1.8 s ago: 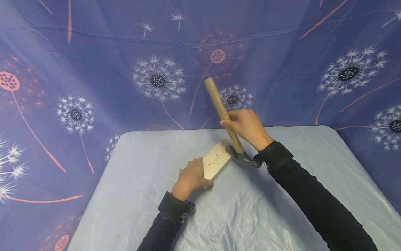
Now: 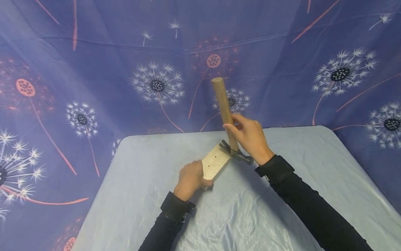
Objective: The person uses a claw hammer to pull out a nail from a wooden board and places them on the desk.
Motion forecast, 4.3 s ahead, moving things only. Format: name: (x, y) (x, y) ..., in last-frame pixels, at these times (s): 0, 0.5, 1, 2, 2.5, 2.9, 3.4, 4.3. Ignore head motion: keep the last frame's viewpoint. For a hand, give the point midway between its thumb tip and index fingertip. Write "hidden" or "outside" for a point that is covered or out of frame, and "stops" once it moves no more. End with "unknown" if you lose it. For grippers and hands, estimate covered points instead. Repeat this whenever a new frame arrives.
claw hammer with wooden handle: (228, 123) (238, 128) (248, 129) (246, 132) (247, 136) (250, 141) (259, 144) (266, 147)
small metal nail: hidden hidden hidden hidden hidden hidden (176, 154) (178, 173)
left hand: (207, 179) (207, 178) (208, 178) (217, 160) (220, 162) (205, 154) (178, 157) (177, 175)
right hand: (228, 122) (238, 127) (248, 129) (246, 136) (248, 141) (251, 145) (260, 147) (267, 148)

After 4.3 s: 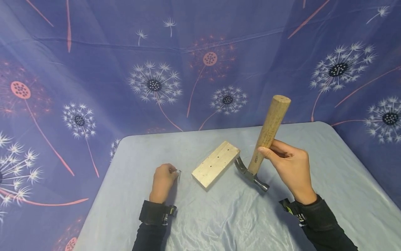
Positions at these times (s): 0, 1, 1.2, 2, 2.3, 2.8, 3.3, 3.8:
claw hammer with wooden handle: (264, 144) (255, 147) (248, 148) (242, 152) (242, 151) (240, 150) (234, 151) (205, 147)
left hand: (176, 175) (204, 158) (223, 163) (241, 172) (241, 172) (240, 168) (234, 170) (209, 163)
right hand: (265, 146) (256, 151) (249, 153) (242, 158) (242, 158) (241, 157) (236, 156) (252, 154)

